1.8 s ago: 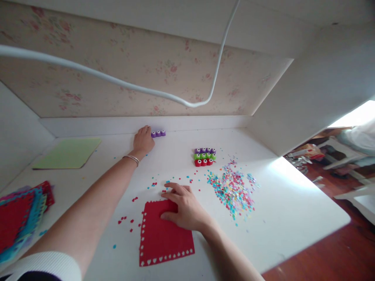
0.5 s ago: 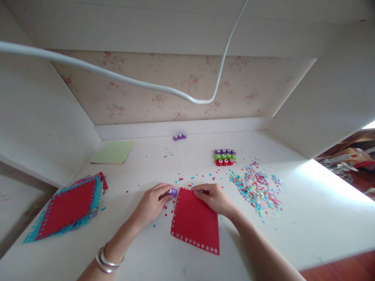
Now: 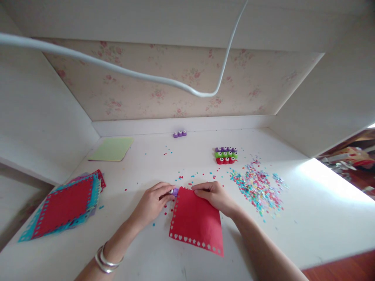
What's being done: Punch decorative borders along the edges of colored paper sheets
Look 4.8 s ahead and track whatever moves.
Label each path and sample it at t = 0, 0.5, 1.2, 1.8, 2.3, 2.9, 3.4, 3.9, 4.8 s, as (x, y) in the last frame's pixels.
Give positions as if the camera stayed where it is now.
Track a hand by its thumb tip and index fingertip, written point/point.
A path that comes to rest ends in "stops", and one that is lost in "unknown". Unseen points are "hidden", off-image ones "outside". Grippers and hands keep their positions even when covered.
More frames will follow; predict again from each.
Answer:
small purple craft punch: (175, 192) (177, 196) (177, 196) (177, 196) (177, 196) (178, 197) (179, 196) (179, 198) (168, 195)
left hand: (174, 196)/(179, 189) (177, 199)/(183, 189) (175, 198)/(180, 193) (175, 200)/(180, 193) (175, 197)/(178, 191) (182, 189)/(182, 196) (183, 191)/(179, 198) (183, 190)/(177, 197) (167, 198)/(170, 183)
right hand: (195, 191)/(190, 192) (194, 192)/(189, 194) (191, 211)/(185, 197) (190, 212)/(186, 197) (191, 213)/(186, 198) (191, 213)/(186, 199) (191, 213)/(185, 199) (191, 213)/(185, 199) (187, 199)/(182, 189)

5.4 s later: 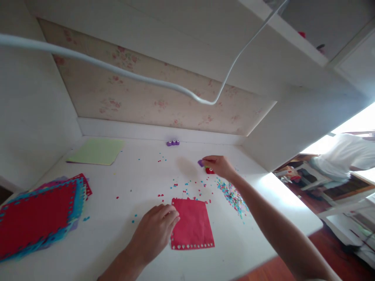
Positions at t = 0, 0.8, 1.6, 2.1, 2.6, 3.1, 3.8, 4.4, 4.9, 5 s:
red paper sheet with punched border: (192, 223) (192, 223) (192, 223) (192, 223) (189, 207) (180, 206) (187, 207) (194, 238) (193, 224) (195, 224)
small purple craft punch: (201, 162) (217, 158) stops
small purple craft punch: (178, 142) (178, 142) (173, 144) (163, 177) (163, 189) (162, 194) (160, 201) (163, 202) (164, 209) (164, 209)
right hand: (203, 162)/(202, 163) (215, 155)/(218, 156) (166, 146)/(168, 143) (165, 175)/(159, 175) (179, 215)/(175, 202) (188, 196)/(187, 184) (189, 198)/(187, 185) (189, 210)/(187, 196) (194, 203)/(189, 193) (194, 204)/(190, 196)

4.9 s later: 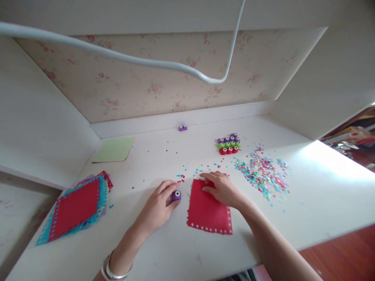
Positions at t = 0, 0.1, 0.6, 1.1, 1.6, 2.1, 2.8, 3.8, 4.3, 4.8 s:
red paper sheet with punched border: (210, 207) (212, 207) (217, 211) (211, 212) (210, 212) (211, 213) (211, 212) (209, 202) (208, 200) (207, 199)
small purple craft punch: (176, 195) (176, 195) (180, 197) (183, 200) (184, 202) (184, 201) (185, 203) (186, 211) (187, 214) (187, 214)
left hand: (177, 199)/(182, 187) (177, 199)/(180, 189) (180, 201)/(183, 192) (182, 203)/(188, 196) (184, 205)/(189, 197) (184, 206)/(189, 198) (185, 208)/(189, 198) (185, 218)/(189, 208) (187, 222)/(191, 210) (186, 222)/(190, 208)
right hand: (205, 188)/(200, 178) (206, 188)/(201, 181) (208, 185)/(203, 186) (202, 183)/(200, 183) (202, 182)/(200, 183) (203, 184)/(200, 183) (204, 182)/(201, 182) (205, 178)/(201, 178) (204, 176)/(200, 177) (207, 186)/(202, 180)

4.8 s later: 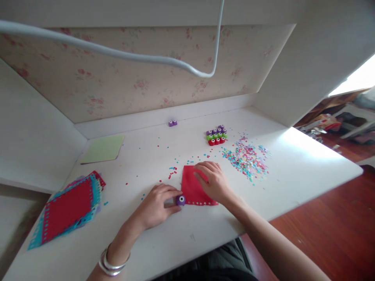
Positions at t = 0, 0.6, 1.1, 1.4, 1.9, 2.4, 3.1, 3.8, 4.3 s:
small purple craft punch: (180, 201) (181, 200) (181, 200) (181, 201) (183, 201) (183, 202) (166, 194) (202, 146) (217, 127)
left hand: (180, 207)/(183, 194) (179, 206)/(183, 197) (179, 206)/(183, 197) (181, 199)/(184, 192) (188, 196)/(184, 203) (190, 196)/(182, 202) (168, 198)/(172, 189) (179, 191)/(184, 187) (182, 195)/(189, 191)
right hand: (197, 173)/(192, 169) (196, 192)/(190, 182) (196, 193)/(189, 183) (196, 194)/(189, 183) (197, 194)/(190, 184) (196, 193)/(190, 183) (197, 193)/(190, 183) (202, 146)/(202, 146) (215, 125)/(217, 126)

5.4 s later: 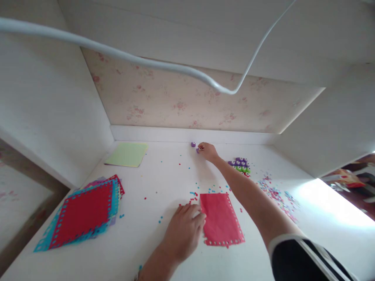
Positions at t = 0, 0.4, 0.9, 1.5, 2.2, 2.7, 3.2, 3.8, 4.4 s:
red paper sheet with punched border: (220, 219) (220, 219) (224, 221) (230, 227) (232, 238) (231, 238) (236, 238) (236, 242) (229, 230)
small purple craft punch: (199, 150) (197, 202) (198, 210) (199, 212) (203, 218) (204, 220) (207, 223) (206, 221) (208, 226)
left hand: (202, 221)/(207, 219) (192, 207)/(195, 194) (196, 214)/(203, 202) (199, 216)/(202, 207) (203, 222)/(207, 213) (203, 223)/(209, 215) (206, 226)/(213, 219) (206, 225)/(211, 217) (209, 233)/(215, 220)
right hand: (198, 150)/(197, 149) (202, 204)/(194, 193) (219, 205)/(215, 191) (224, 209)/(219, 194) (227, 209)/(225, 214) (227, 209)/(224, 214) (226, 208)/(222, 211) (226, 211)/(221, 213) (222, 203)/(215, 198)

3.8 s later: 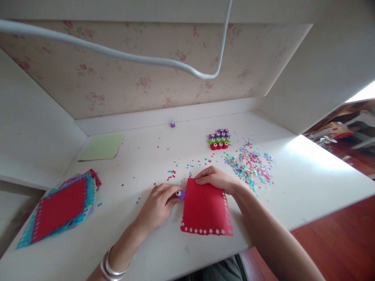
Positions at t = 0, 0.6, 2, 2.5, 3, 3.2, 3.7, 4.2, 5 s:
red paper sheet with punched border: (206, 207) (201, 198) stops
small purple craft punch: (180, 194) (182, 198) (181, 205) (182, 206) (182, 206) (183, 208) (183, 210) (179, 205) (172, 199)
left hand: (178, 198)/(183, 190) (181, 204)/(186, 192) (179, 209)/(185, 202) (179, 210)/(186, 202) (181, 209)/(186, 200) (184, 202)/(189, 202) (187, 205)/(191, 208) (187, 204)/(183, 207) (174, 195)/(176, 197)
right hand: (197, 182)/(193, 185) (194, 176)/(190, 173) (202, 193)/(193, 185) stops

